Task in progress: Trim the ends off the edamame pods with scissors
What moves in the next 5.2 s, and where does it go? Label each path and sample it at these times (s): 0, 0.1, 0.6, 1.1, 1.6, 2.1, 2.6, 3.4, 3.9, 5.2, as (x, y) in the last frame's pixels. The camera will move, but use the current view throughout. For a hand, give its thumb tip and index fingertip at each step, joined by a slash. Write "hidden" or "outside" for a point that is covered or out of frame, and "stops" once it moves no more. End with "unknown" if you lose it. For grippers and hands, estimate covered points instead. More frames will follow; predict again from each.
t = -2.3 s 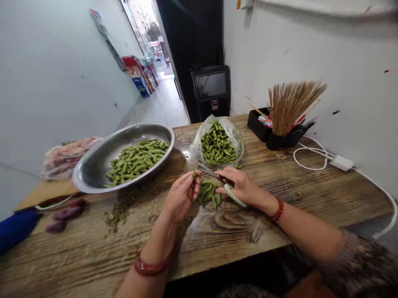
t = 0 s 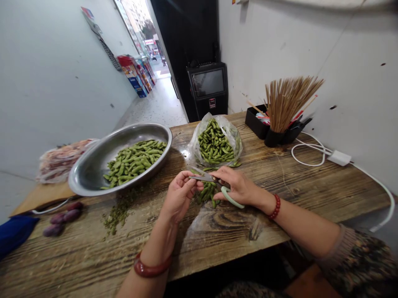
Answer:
scissors with pale green handles: (218, 183) (218, 183) (217, 184) (218, 184) (217, 183) (224, 177) (225, 175) (220, 181) (218, 184) (219, 181)
green edamame pod: hidden hidden hidden hidden hidden hidden (204, 187) (197, 178) (199, 183) (193, 177)
left hand: (198, 179)/(194, 177) (198, 180)/(194, 177) (202, 182)/(198, 179) (202, 182)/(197, 178) (202, 182)/(195, 176) (188, 174)/(188, 174) (205, 191)/(204, 191) (200, 182)/(198, 180) (205, 184)/(206, 183) (197, 179)/(193, 177)
right hand: (215, 200)/(209, 176) (215, 201)/(208, 177) (215, 202)/(208, 177) (216, 198)/(208, 180) (215, 203)/(208, 178) (216, 188)/(214, 171) (217, 186)/(215, 169) (216, 199)/(210, 175) (215, 203)/(208, 180) (216, 199)/(210, 175)

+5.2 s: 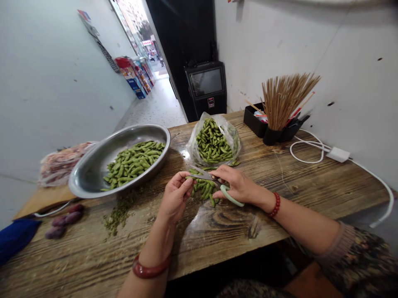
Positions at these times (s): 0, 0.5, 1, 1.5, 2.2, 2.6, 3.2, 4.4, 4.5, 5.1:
green edamame pod: (191, 177) (191, 177) (188, 177) (178, 174) (170, 187) hidden hidden hidden hidden hidden
left hand: (195, 179)/(192, 177) (195, 179)/(193, 177) (187, 176)/(186, 177) (177, 174)/(174, 177) (175, 174)/(175, 174) (188, 182)/(186, 184) (190, 179)/(190, 178) (202, 184)/(202, 182) (203, 185)/(202, 182) (194, 180)/(193, 178)
right hand: (214, 198)/(208, 175) (214, 197)/(209, 177) (215, 196)/(209, 178) (216, 189)/(213, 172) (216, 192)/(211, 176) (216, 194)/(209, 178) (216, 191)/(211, 176) (214, 199)/(207, 180) stops

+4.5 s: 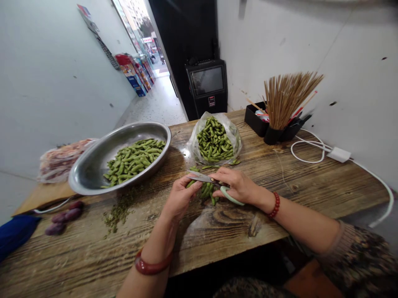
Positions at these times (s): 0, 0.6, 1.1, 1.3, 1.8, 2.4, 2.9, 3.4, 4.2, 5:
green edamame pod: (192, 183) (191, 175) (194, 178) (194, 177) (184, 175) hidden hidden hidden hidden hidden
green edamame pod: hidden hidden hidden hidden hidden (193, 183) (184, 182) (186, 182) (188, 183) (184, 179)
left hand: (204, 183)/(203, 180) (195, 178)/(193, 176) (199, 180)/(198, 177) (200, 180)/(199, 179) (185, 174)/(184, 177) (195, 186)/(191, 189) (195, 185)/(193, 184) (199, 182)/(200, 180) (201, 184)/(199, 182) (195, 179)/(193, 176)

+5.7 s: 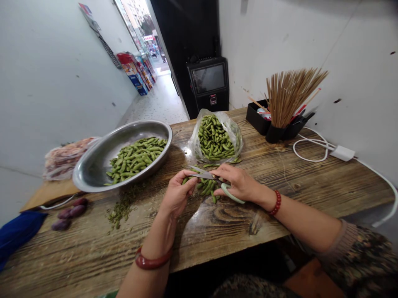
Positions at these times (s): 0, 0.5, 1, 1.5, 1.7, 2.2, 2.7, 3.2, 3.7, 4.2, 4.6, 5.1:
green edamame pod: hidden hidden hidden (202, 178) (195, 177) (188, 170) (187, 170) (190, 173) (190, 171) (198, 178) (197, 181) (194, 172)
left hand: (199, 179)/(197, 177) (197, 178)/(194, 176) (197, 176)/(194, 176) (201, 185)/(208, 180) (200, 181)/(201, 180) (187, 172)/(186, 168) (194, 174)/(194, 171) (198, 176)/(198, 173) (196, 172)/(197, 176) (206, 179)/(209, 179) (208, 181)/(210, 184) (196, 173)/(198, 175)
right hand: (215, 196)/(209, 175) (216, 193)/(209, 175) (216, 187)/(212, 170) (216, 188)/(211, 172) (217, 187)/(212, 170) (216, 190)/(211, 171) (216, 192)/(210, 173) (215, 192)/(209, 173) (216, 189)/(210, 172) (216, 195)/(209, 173) (216, 195)/(209, 176) (217, 187)/(213, 171)

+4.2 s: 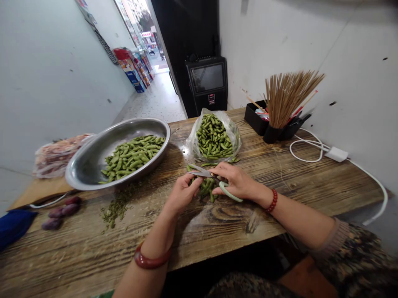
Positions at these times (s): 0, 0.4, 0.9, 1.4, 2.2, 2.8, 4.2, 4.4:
scissors with pale green handles: (217, 177) (216, 179) (219, 172) (223, 167) (223, 167) (222, 168) (215, 176) (215, 176)
green edamame pod: hidden hidden hidden hidden (204, 179) (194, 168) (194, 173) (192, 172)
left hand: (204, 178)/(207, 178) (206, 180)/(207, 183) (194, 172)/(196, 173) (127, 120)/(132, 125) (202, 183)/(207, 182) (199, 173)/(196, 169) (200, 174)/(195, 173) (198, 173)/(194, 172)
right hand: (214, 194)/(207, 172) (213, 194)/(206, 175) (214, 186)/(211, 170) (216, 178)/(214, 163) (216, 177)/(215, 162) (215, 180)/(214, 165) (211, 192)/(206, 169) (212, 190)/(206, 171)

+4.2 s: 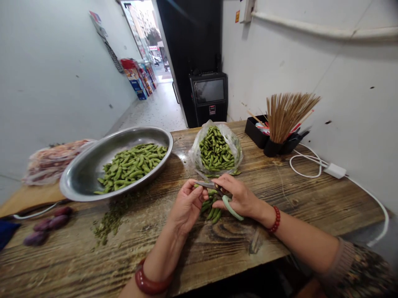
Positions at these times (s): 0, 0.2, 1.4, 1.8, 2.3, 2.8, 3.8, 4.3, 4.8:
scissors with pale green handles: (219, 190) (219, 189) (220, 189) (220, 190) (226, 182) (223, 183) (222, 186) (220, 188) (219, 191)
green edamame pod: hidden hidden hidden hidden hidden (209, 192) (197, 184) (200, 187) (200, 189)
left hand: (205, 187)/(199, 186) (203, 186)/(197, 185) (208, 188)/(209, 198) (206, 190)/(208, 199) (197, 185)/(197, 187) (205, 193)/(208, 194) (205, 187)/(198, 187) (207, 187)/(208, 189) (210, 189)/(208, 198)
right hand: (214, 207)/(210, 182) (215, 204)/(210, 184) (217, 206)/(211, 184) (217, 206)/(211, 186) (219, 192)/(218, 177) (218, 195)/(216, 178) (217, 201)/(213, 181) (218, 202)/(210, 183) (216, 206)/(210, 185)

